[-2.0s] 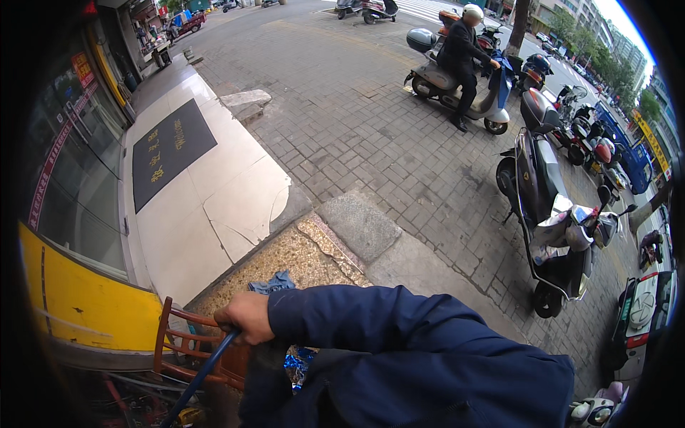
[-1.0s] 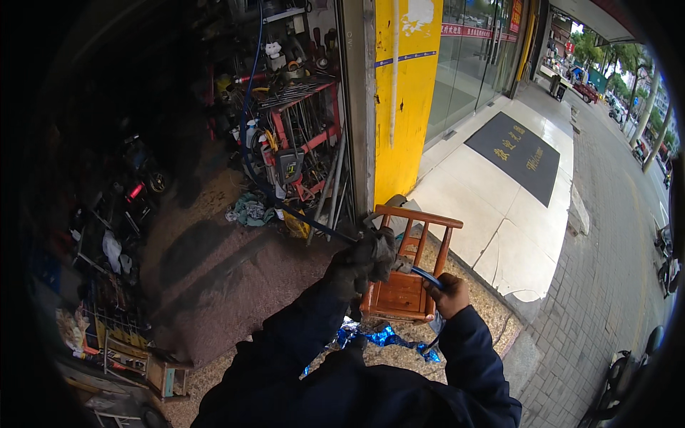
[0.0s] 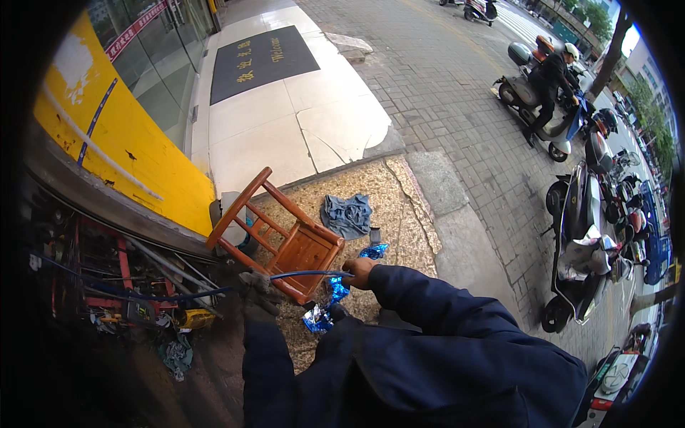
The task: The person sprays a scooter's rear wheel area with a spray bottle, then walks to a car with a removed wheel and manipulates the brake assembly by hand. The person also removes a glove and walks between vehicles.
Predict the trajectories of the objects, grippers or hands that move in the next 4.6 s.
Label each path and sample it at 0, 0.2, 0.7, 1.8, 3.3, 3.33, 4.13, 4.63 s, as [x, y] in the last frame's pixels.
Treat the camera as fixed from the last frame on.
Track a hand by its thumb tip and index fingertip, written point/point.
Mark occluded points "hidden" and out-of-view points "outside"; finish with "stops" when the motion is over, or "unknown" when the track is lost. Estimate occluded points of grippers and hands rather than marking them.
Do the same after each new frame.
blue air hose: [268, 279] [286, 287] [298, 303] hidden hidden hidden hidden hidden
grey work glove: [260, 287] [275, 293] [293, 278] [451, 148] [478, 95] [479, 96] [498, 108] [509, 103]
left hand: [250, 280]/[259, 282] [272, 282]/[273, 292] [291, 265]/[296, 275] [451, 138]/[450, 140] [479, 95]/[480, 94] [480, 95]/[481, 94] [498, 108]/[498, 107] [509, 103]/[509, 102]
right hand: [344, 281]/[347, 272] [395, 290]/[400, 284] [448, 283]/[450, 283] [512, 224]/[511, 230] [524, 157]/[524, 163] [524, 158]/[523, 163] [538, 156]/[538, 161] [539, 152]/[538, 155]

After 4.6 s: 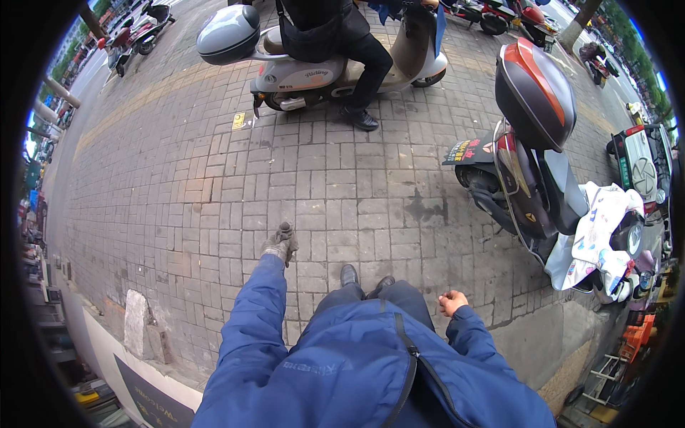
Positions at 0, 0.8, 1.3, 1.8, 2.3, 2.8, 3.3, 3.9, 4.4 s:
grey work glove: [287, 238] [299, 204] [304, 159] [312, 105] [316, 92] [350, 49] [406, 25] [436, 28] [445, 26]
left hand: [286, 240]/[284, 234] [299, 209]/[297, 206] [304, 165]/[302, 163] [314, 107]/[314, 105] [316, 89]/[317, 88] [349, 49]/[351, 48] [406, 25]/[408, 24] [436, 28]/[437, 28] [443, 25]/[444, 25]
right hand: [440, 297]/[442, 297] [434, 176]/[436, 178] [443, 166]/[444, 171] [434, 142]/[436, 147] [422, 72]/[425, 76] [447, 79]/[450, 85] [468, 73]/[469, 79] [486, 81]/[486, 86] [489, 63]/[489, 68]

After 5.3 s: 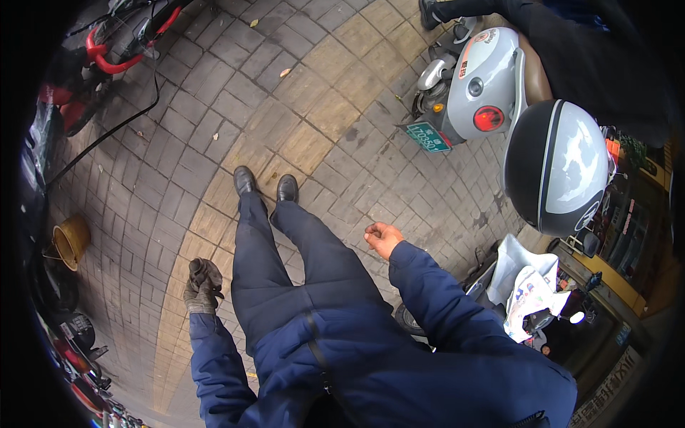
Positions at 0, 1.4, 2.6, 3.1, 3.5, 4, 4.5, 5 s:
grey work glove: [209, 275] [298, 119] [320, 58] [336, 57] [333, 59] [327, 57] [327, 57] [331, 52]
left hand: [208, 275]/[200, 269] [292, 138]/[292, 134] [317, 76]/[317, 78] [322, 74]/[322, 78] [316, 76]/[318, 81] [306, 76]/[309, 82] [304, 77]/[307, 82] [308, 70]/[312, 77]
right hand: [366, 237]/[367, 235] [314, 110]/[312, 98] [327, 42]/[328, 41] [336, 32]/[337, 30] [334, 34]/[336, 32] [331, 33]/[332, 31] [333, 32]/[333, 31] [339, 26]/[338, 26]

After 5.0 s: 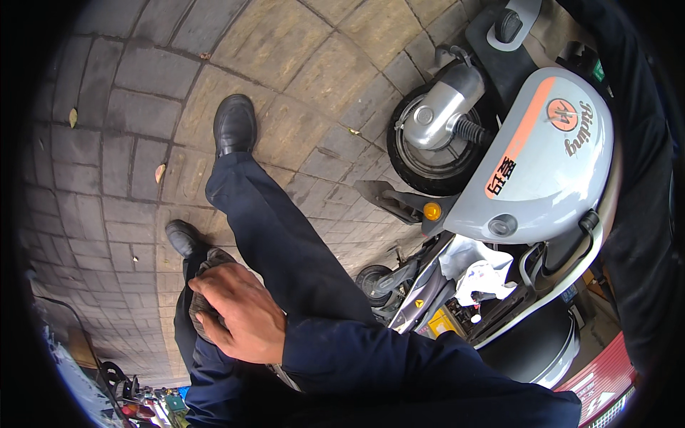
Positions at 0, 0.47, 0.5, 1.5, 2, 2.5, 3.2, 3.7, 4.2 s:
grey work glove: [212, 265] [190, 302] [183, 301] outside [465, 418] [539, 336] [651, 235] hidden hidden
left hand: [201, 300]/[206, 276] [190, 307]/[187, 300] [184, 308]/[179, 301] outside [448, 411]/[452, 409] [536, 337]/[539, 323] [661, 250]/[658, 242] unknown
right hand: [205, 313]/[197, 281] [204, 284]/[212, 277] [203, 284]/[210, 281] [537, 425]/outside [464, 419]/[477, 419] [537, 347]/[542, 335] [641, 233]/[640, 213] unknown

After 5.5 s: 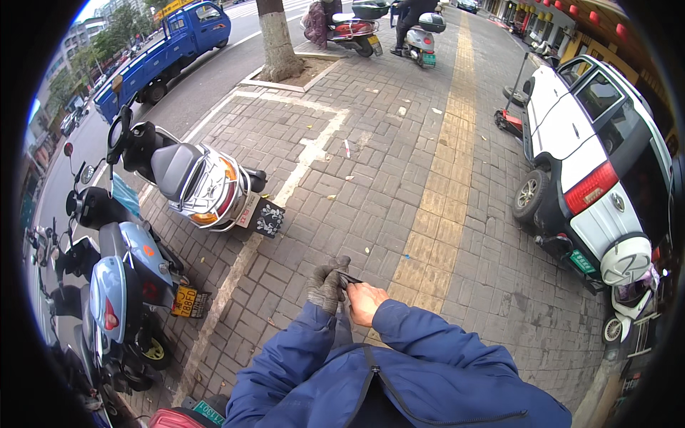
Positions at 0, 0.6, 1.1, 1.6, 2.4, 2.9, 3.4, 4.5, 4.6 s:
grey work glove: [341, 273] [391, 198] [420, 123] [437, 85] hidden hidden hidden hidden hidden
left hand: [338, 274]/[338, 269] [397, 201]/[396, 197] [421, 135]/[419, 135] [428, 97]/[430, 110] [440, 69]/[443, 72] [453, 57]/[453, 61] [433, 63]/[431, 65] [445, 53]/[443, 54] [447, 53]/[445, 54]
right hand: [355, 304]/[353, 292] [396, 201]/[390, 196] [406, 117]/[404, 112] [456, 70]/[427, 64] [456, 57]/[440, 54] [457, 47]/[451, 49] [477, 101]/[475, 103] [486, 78]/[485, 81] [487, 78]/[486, 81]

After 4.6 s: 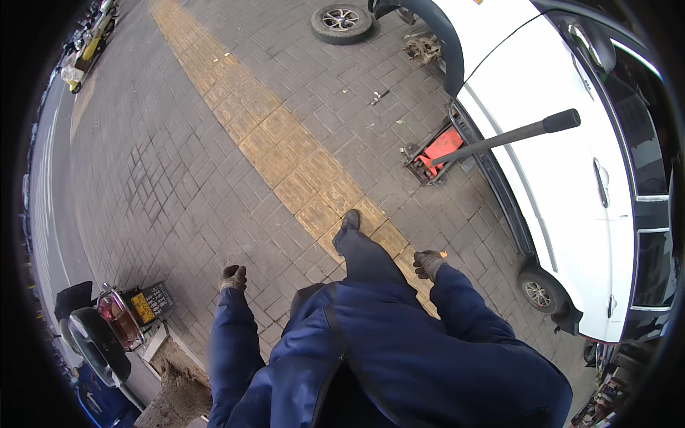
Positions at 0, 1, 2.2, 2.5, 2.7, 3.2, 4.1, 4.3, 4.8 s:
left hand: [243, 267]/[238, 266] [241, 101]/[240, 102] [311, 52]/[313, 52] [321, 59]/[325, 57] [334, 63]/[337, 62] [371, 63]/[372, 65] [381, 54]/[383, 56] stops
right hand: [414, 250]/[415, 253] [379, 133]/[380, 143] [358, 83]/[356, 90] [340, 64]/[339, 70] [345, 62]/[344, 65] [369, 66]/[367, 70] [372, 58]/[372, 57] stops

